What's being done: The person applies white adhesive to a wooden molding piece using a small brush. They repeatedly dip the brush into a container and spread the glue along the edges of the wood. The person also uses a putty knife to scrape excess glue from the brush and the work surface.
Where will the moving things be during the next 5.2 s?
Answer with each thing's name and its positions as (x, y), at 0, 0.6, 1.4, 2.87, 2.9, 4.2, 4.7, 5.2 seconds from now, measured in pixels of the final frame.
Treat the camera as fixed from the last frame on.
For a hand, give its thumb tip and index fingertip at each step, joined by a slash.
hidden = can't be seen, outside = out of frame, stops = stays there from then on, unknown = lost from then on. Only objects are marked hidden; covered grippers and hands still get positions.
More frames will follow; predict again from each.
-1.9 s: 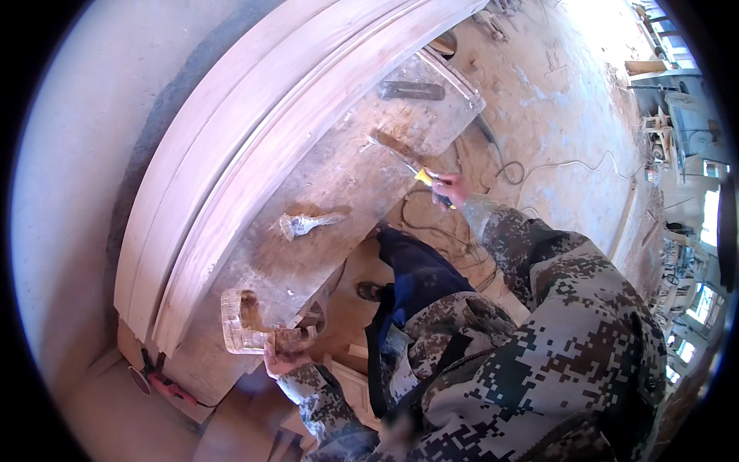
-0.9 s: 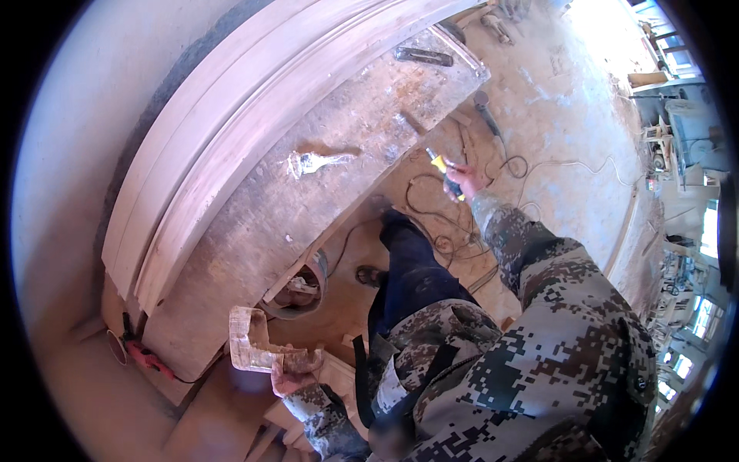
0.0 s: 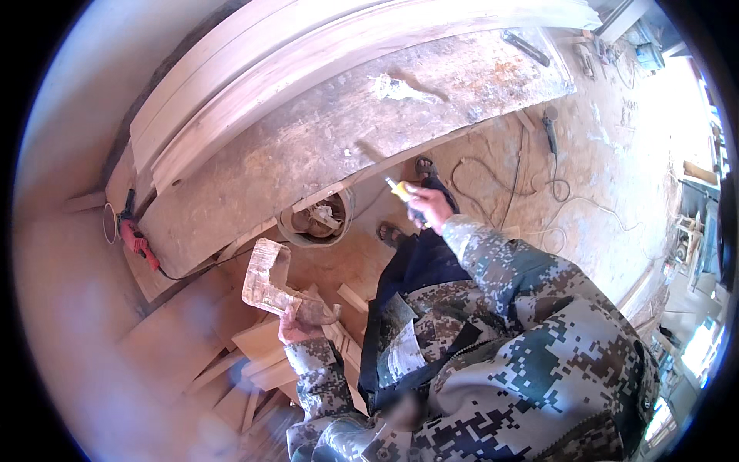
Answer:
yellow and black handled scraper: (391, 184) (367, 208) (366, 200) (364, 203) (365, 203) (349, 164) (387, 147) (388, 165)
cut-open clear plastic jug: (278, 290) (293, 318) (306, 327) (347, 340) (347, 340) (284, 297) (271, 194) (220, 215)
glue-crusted brush: (402, 90) (402, 90) (402, 90) (402, 90) (402, 90) (402, 90) (353, 154) (351, 187)
left hand: (288, 310)/(290, 296) (309, 330)/(309, 316) (327, 336)/(324, 325) (369, 352)/(371, 342) (369, 351)/(372, 341) (293, 319)/(302, 299) (249, 227)/(286, 213) (307, 206)/(295, 188)
right hand: (409, 199)/(402, 187) (385, 217)/(376, 206) (385, 212)/(377, 197) (378, 206)/(377, 202) (380, 205)/(379, 201) (387, 166)/(384, 150) (386, 193)/(389, 170) (384, 223)/(380, 205)

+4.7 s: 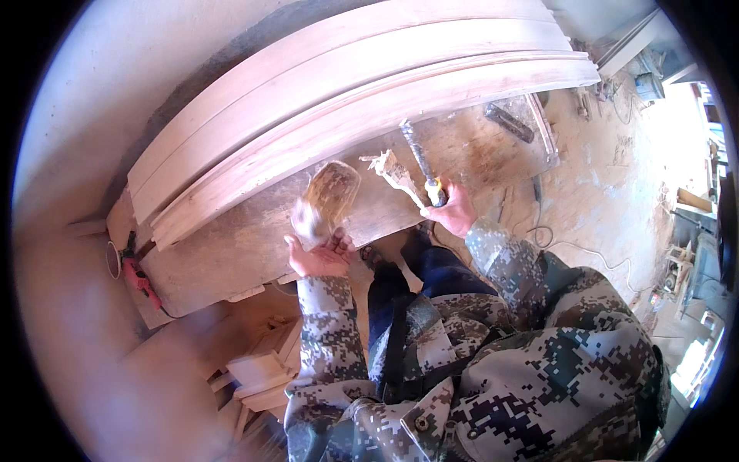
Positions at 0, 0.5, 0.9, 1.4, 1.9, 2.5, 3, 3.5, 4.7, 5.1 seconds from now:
yellow and black handled scraper: (426, 172) (428, 187) (414, 204) (412, 206) (413, 205) (397, 211) (402, 208) (431, 220) (408, 248) (405, 247)
cut-open clear plastic jug: (324, 203) (291, 217) stops
glue-crusted brush: (396, 177) (390, 205) (374, 218) (374, 217) (374, 216) (353, 221) (361, 212) (377, 214) (370, 215) (364, 217)
left hand: (292, 235)/(329, 225) (358, 217)/(346, 201) (319, 285)/(309, 279) (303, 290)/(289, 286) (294, 292)/(281, 289) (366, 228)/(346, 217) (365, 226)/(374, 221) (386, 225)/(393, 235) (375, 234)/(384, 242) (373, 236)/(380, 243)
right hand: (424, 212)/(426, 193) (422, 238)/(419, 223) (410, 248)/(409, 233) (409, 245)/(404, 232) (408, 245)/(406, 229) (391, 256)/(389, 243) (395, 249)/(391, 235) (430, 254)/(434, 237) (433, 266)/(418, 247) (430, 264)/(413, 246)

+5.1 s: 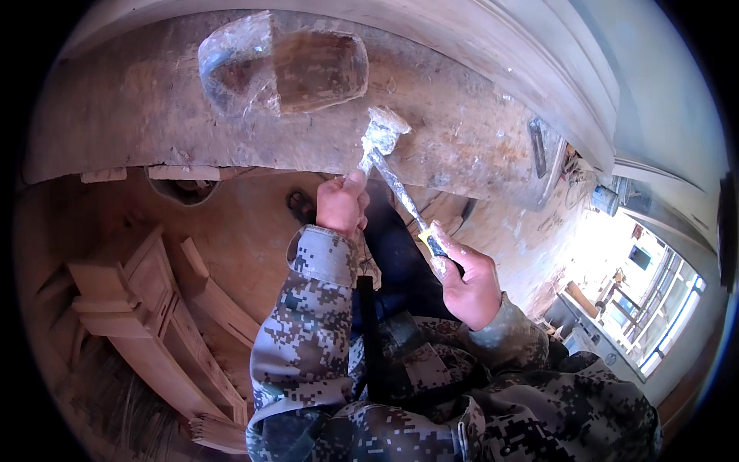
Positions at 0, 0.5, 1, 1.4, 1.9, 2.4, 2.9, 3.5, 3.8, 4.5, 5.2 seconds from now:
yellow and black handled scraper: (418, 219) (428, 217) (436, 215) (446, 193) (436, 191) (426, 198) (422, 175) (448, 186) (454, 175) (434, 142) (450, 147)
glue-crusted brush: (378, 141) (383, 142) (389, 146) (389, 144) (380, 138) (384, 134) (384, 132) (393, 136) (400, 135) (400, 137) (395, 138)
left hand: (358, 171)/(363, 187) (364, 170)/(376, 186) (372, 174)/(379, 192) (372, 172)/(378, 191) (366, 164)/(373, 183) (370, 159)/(376, 175) (370, 158)/(374, 172) (378, 160)/(384, 181) (380, 159)/(382, 179) (386, 163)/(385, 171) (380, 162)/(384, 179)
right hand: (441, 260)/(436, 226) (456, 257)/(448, 224) (468, 252)/(453, 215) (492, 224)/(465, 187) (472, 214)/(452, 185) (457, 228)/(438, 194) (454, 218)/(431, 180) (496, 217)/(475, 196) (504, 195)/(482, 180) (486, 144)/(468, 135) (501, 185)/(476, 144)

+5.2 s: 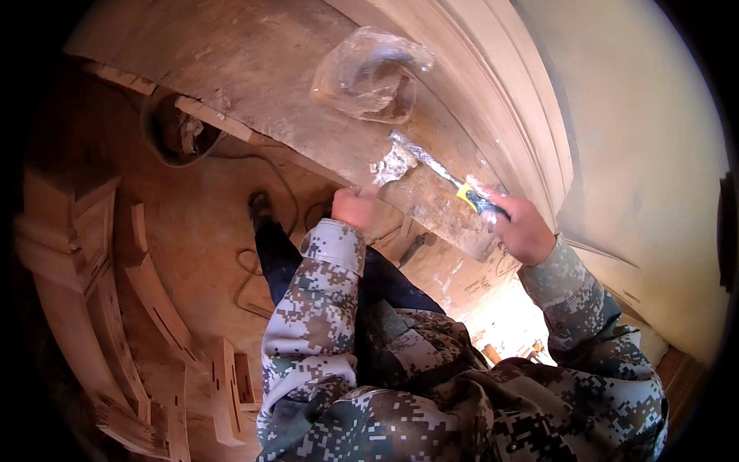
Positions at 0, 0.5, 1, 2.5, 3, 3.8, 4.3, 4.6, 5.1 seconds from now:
yellow and black handled scraper: (454, 181) (438, 207) (436, 211) (437, 216) (426, 188) (426, 218) stops
glue-crusted brush: (389, 170) (383, 167) (387, 165) (394, 167) (395, 168) (374, 162) (377, 163) (376, 164) (387, 168)
right hand: (484, 213)/(472, 183) (473, 241)/(455, 206) (469, 247)/(452, 209) (460, 256)/(450, 212) (467, 227)/(438, 186) (453, 259)/(443, 221) (455, 252)/(441, 216) (472, 243)/(446, 211) (462, 245)/(444, 217)

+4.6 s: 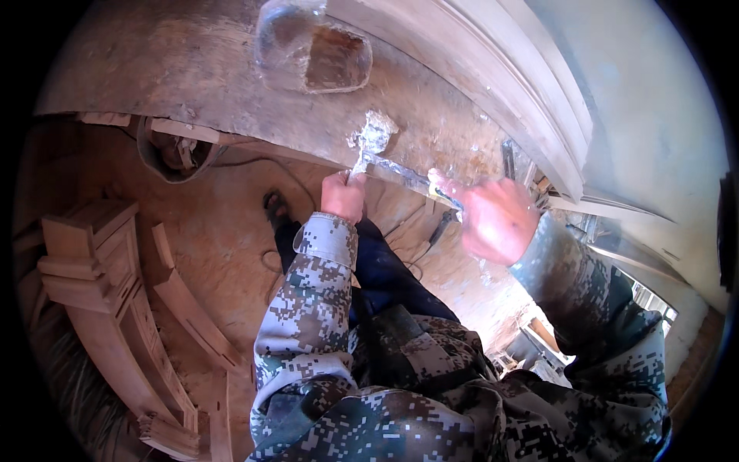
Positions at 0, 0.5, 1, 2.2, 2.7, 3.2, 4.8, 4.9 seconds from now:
yellow and black handled scraper: (424, 185) (428, 189) (426, 195) (444, 208) (441, 196) (446, 177) (394, 226) (393, 227)
left hand: (360, 172)/(362, 184) (372, 177)/(367, 180) (372, 178)/(365, 178) (358, 174)/(357, 162) (342, 165)/(343, 172) (335, 165)/(336, 179) (355, 177)/(363, 190) (356, 176)/(364, 190)
right hand: (481, 216)/(447, 182) (472, 220)/(447, 189) (467, 229)/(446, 192) (473, 250)/(466, 214) (477, 225)/(461, 192) (489, 197)/(460, 173) (398, 268)/(411, 233) (396, 267)/(410, 233)

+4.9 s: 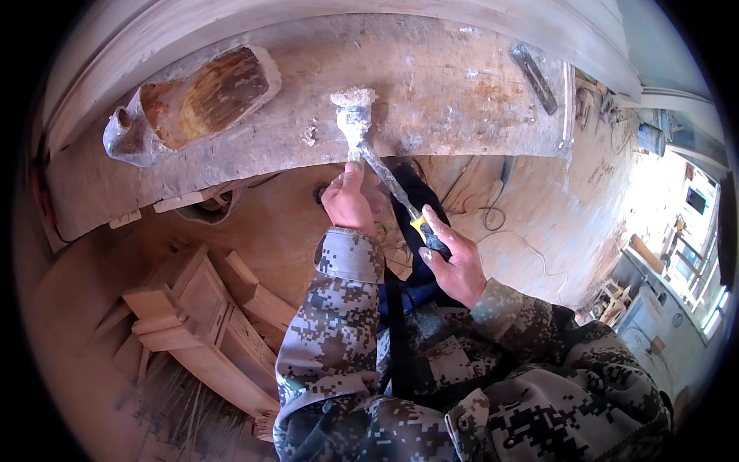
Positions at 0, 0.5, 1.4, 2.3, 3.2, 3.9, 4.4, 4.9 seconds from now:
yellow and black handled scraper: (408, 206) (393, 218) (400, 187) (390, 208) (361, 174) (432, 149) (309, 216) (333, 213)
glue-crusted brush: (353, 125) (353, 125) (344, 121) (350, 127) (357, 124) (353, 146) (220, 236) (201, 264)
left hand: (349, 164)/(367, 174) (357, 165)/(368, 177) (356, 162)/(367, 174) (358, 166)/(368, 180) (361, 168)/(374, 170) (353, 184)/(362, 191) (258, 266)/(268, 263) (234, 291)/(249, 290)
right hand: (426, 249)/(428, 207) (401, 257)/(408, 216) (425, 229)/(422, 182) (400, 248)/(406, 206) (402, 217)/(387, 171) (447, 198)/(449, 155) (359, 240)/(342, 206) (378, 236)/(365, 201)

